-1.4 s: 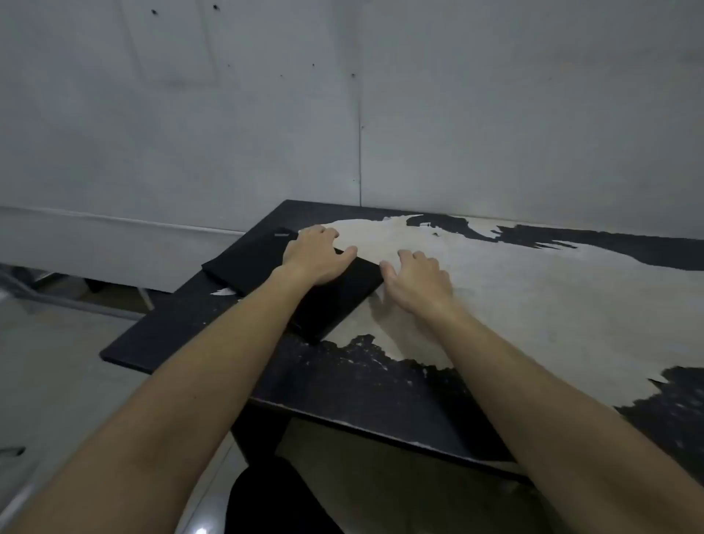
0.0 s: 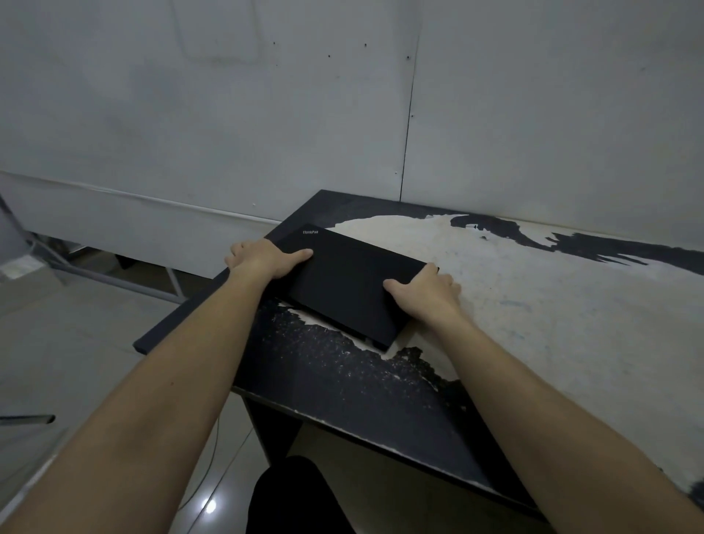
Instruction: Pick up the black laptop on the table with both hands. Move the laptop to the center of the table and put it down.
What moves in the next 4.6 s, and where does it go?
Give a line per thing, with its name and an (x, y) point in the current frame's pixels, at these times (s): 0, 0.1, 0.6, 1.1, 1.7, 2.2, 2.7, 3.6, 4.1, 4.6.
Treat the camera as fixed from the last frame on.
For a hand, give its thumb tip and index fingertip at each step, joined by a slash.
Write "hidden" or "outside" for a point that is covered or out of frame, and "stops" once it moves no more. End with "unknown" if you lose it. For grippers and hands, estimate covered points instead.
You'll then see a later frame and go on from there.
black laptop: (341, 281) (341, 280) (342, 283) (355, 285) (375, 262) (417, 227) (472, 218) (510, 222) (558, 262) (578, 281)
left hand: (311, 251)/(264, 255) (309, 252)/(263, 255) (301, 262)/(242, 258) (313, 255)/(248, 250) (327, 241)/(313, 247) (369, 234)/(364, 230) (411, 232)/(398, 228) (435, 216)/(431, 211) (475, 233)/(473, 234) (498, 248)/(476, 244)
right hand: (387, 280)/(430, 272) (387, 275)/(430, 271) (379, 271)/(412, 270) (386, 280)/(396, 281) (411, 263)/(410, 272) (448, 240)/(445, 245) (495, 240)/(494, 243) (658, 228)/(620, 256) (628, 263)/(621, 269) (641, 288)/(670, 297)

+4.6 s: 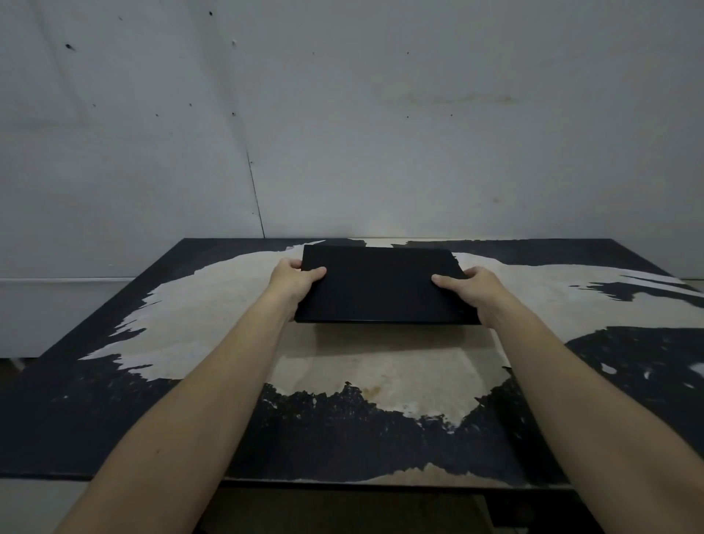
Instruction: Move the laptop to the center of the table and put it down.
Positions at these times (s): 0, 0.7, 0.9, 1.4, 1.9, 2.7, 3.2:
black laptop: (383, 283) (393, 274) (394, 276) (393, 279) (394, 277) (395, 260) (396, 252)
left hand: (327, 267)/(311, 267) (343, 262)/(335, 261) (343, 263)/(334, 264) (342, 267)/(334, 273) (376, 297)/(370, 286) (370, 281)/(373, 274) (370, 272)/(375, 265)
right hand: (430, 278)/(451, 281) (434, 263)/(451, 274) (434, 265)/(451, 276) (432, 269)/(460, 279) (408, 299)/(424, 283) (416, 283)/(420, 268) (416, 274)/(420, 259)

